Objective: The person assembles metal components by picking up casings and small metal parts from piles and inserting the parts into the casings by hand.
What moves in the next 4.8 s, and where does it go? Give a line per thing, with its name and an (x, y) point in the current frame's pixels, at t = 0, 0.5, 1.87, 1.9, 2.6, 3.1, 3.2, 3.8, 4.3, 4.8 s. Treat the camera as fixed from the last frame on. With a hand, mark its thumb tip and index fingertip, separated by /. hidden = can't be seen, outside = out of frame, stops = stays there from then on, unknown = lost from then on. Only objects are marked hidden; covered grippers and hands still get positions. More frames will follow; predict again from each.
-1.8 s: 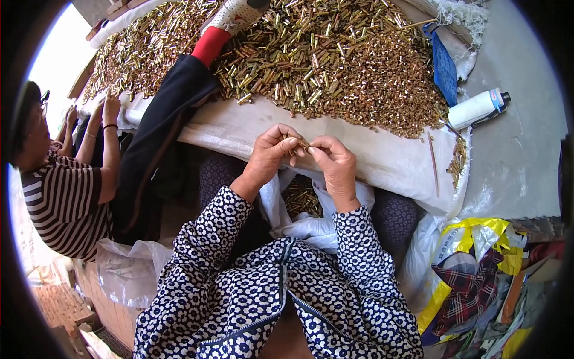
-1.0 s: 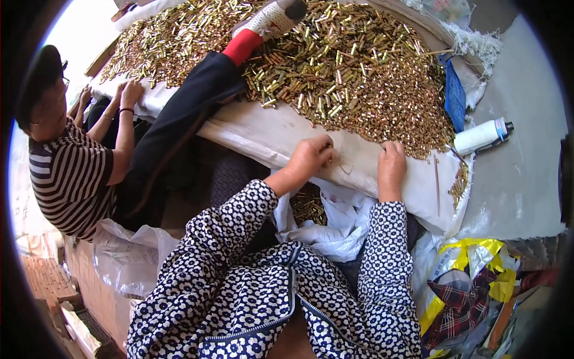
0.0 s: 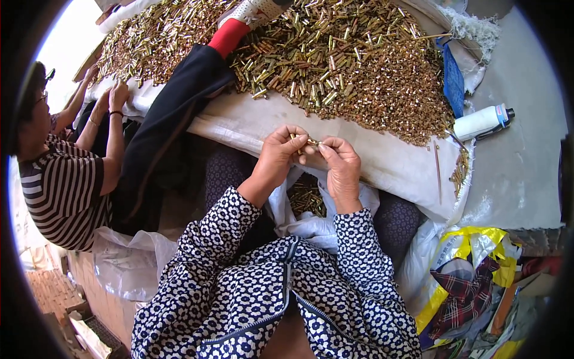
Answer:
small metal plug: (327, 138) (327, 138) hidden hidden (317, 147) (318, 146) hidden hidden hidden hidden
left hand: (303, 135)/(305, 134) (307, 141)/(310, 140) (258, 98)/(257, 96) (261, 99)/(260, 96) (302, 137)/(306, 136) (307, 137)/(311, 137) (315, 144)/(316, 141) (292, 103)/(293, 96) (292, 96)/(294, 93) (298, 123)/(299, 122)
right hand: (323, 147)/(323, 142) (326, 152)/(328, 147) (334, 144)/(332, 139) (334, 143)/(332, 139) (320, 152)/(320, 145) (321, 151)/(322, 146) (324, 154)/(324, 149) (365, 134)/(364, 128) (360, 136)/(360, 133) (325, 144)/(327, 139)

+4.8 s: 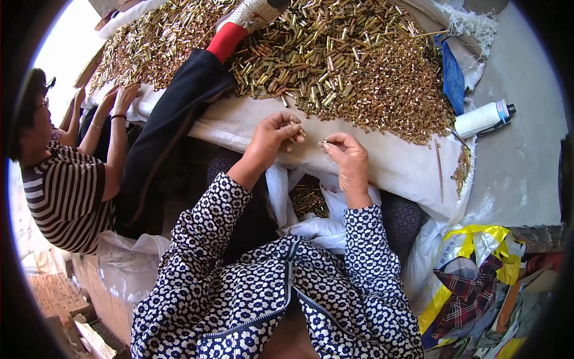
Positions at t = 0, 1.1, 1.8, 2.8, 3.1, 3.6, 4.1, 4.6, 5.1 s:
brass casing: (300, 130) (314, 142) hidden hidden hidden hidden hidden hidden hidden
brass casing: hidden hidden hidden (305, 137) (309, 139) (313, 141) (315, 141) (320, 143) hidden
right hand: (325, 144)/(326, 139) (324, 152)/(325, 148) (366, 133)/(365, 130) (318, 147)/(318, 142) (318, 149)/(319, 144) (323, 148)/(321, 144) (328, 148)/(323, 144) (325, 153)/(327, 148) (359, 135)/(359, 127)

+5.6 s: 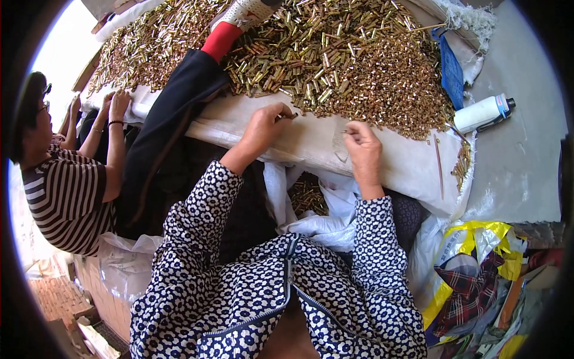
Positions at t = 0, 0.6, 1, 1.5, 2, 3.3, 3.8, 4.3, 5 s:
brass casing: (287, 116) (297, 128) (292, 131) (291, 133) hidden (306, 145) (293, 131) (292, 131) (290, 127)
small metal plug: (344, 132) (316, 144) (313, 146) (314, 143) hidden hidden hidden hidden hidden
left hand: (287, 121)/(285, 116) (305, 135)/(305, 131) (301, 131)/(299, 130) (300, 130)/(298, 130) (307, 131)/(305, 131) (302, 133)/(302, 138) (288, 133)/(289, 128) (286, 136)/(284, 131) (279, 131)/(280, 126)
right hand: (345, 136)/(345, 130) (316, 149)/(318, 143) (314, 150)/(316, 145) (317, 148)/(317, 144) (319, 149)/(319, 144) (349, 122)/(347, 119) (350, 128)/(347, 124) (352, 130)/(350, 122) (352, 129)/(352, 126)

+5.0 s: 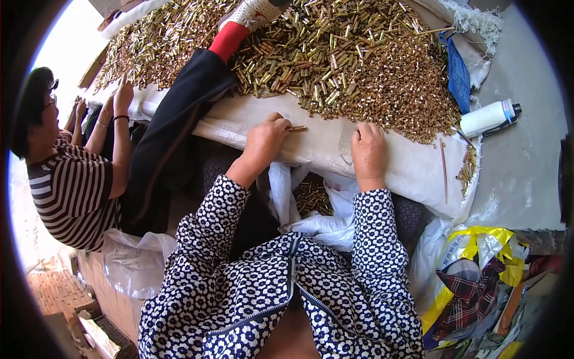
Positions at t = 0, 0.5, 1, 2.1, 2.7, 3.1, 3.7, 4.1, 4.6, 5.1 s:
brass casing: hidden hidden (299, 126) (314, 141) hidden hidden hidden hidden hidden hidden
brass casing: hidden hidden hidden hidden hidden (320, 131) (311, 134) (312, 140) (311, 141) hidden
small metal plug: hidden hidden (336, 138) (321, 143) hidden hidden hidden hidden hidden hidden
left hand: (287, 132)/(287, 127) (295, 113)/(296, 110) (291, 122)/(294, 118) (306, 138)/(308, 136) (328, 151)/(327, 146) (318, 130)/(319, 132) (304, 128)/(307, 129) (304, 136)/(306, 136) (308, 139)/(309, 137) (317, 150)/(322, 144)
right hand: (359, 131)/(359, 129) (359, 133)/(359, 131) (338, 141)/(338, 136) (326, 146)/(326, 140) (343, 147)/(338, 137) (354, 127)/(355, 119) (330, 143)/(329, 138) (322, 148)/(320, 140) (320, 146)/(318, 141) (341, 143)/(339, 138)

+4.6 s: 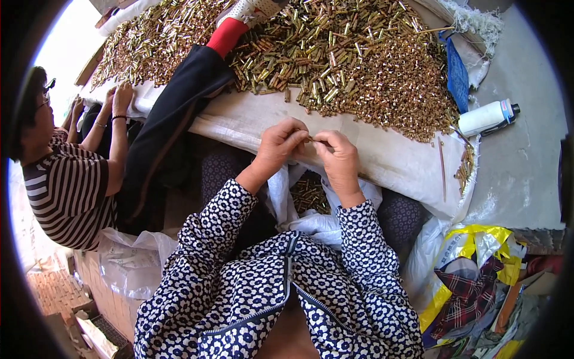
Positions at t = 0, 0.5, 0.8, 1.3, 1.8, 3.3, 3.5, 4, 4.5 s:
brass casing: (287, 95) (287, 95) (287, 95) (287, 95) (287, 95) (306, 138) (310, 137) hidden hidden
left hand: (307, 136)/(307, 134) (315, 147)/(320, 142) (317, 135)/(315, 133) (289, 119)/(288, 122) (278, 96)/(280, 94) (302, 137)/(302, 134) (306, 136)/(306, 134) (318, 146)/(319, 143) (295, 98)/(292, 95)
right hand: (318, 144)/(317, 138) (340, 140)/(338, 135) (347, 140)/(347, 137) (348, 146)/(347, 141) (345, 144)/(343, 140) (319, 143)/(317, 138) (319, 145)/(317, 141) (351, 125)/(355, 120) (355, 121)/(357, 119)

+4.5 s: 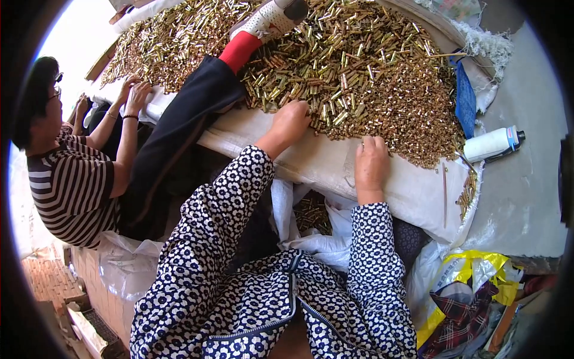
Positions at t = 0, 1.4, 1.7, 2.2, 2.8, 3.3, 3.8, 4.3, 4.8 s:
brass casing: hidden hidden hidden hidden hidden (303, 150) (311, 159) (312, 163) (317, 165)
small metal plug: hidden hidden hidden hidden hidden (348, 153) (320, 161) (320, 164) (324, 164)
left hand: (306, 117)/(303, 114) (308, 156)/(309, 153) (309, 153)/(310, 152) (324, 166)/(325, 161) (323, 151)/(322, 152) (306, 142)/(306, 144) (304, 153)/(305, 153) (306, 157)/(307, 158) (308, 161)/(309, 160)
right hand: (363, 144)/(365, 142) (326, 161)/(326, 157) (327, 162)/(328, 158) (343, 153)/(341, 145) (350, 149)/(348, 145) (347, 154)/(347, 152) (324, 165)/(325, 160) (324, 167)/(327, 163) (328, 168)/(329, 164)

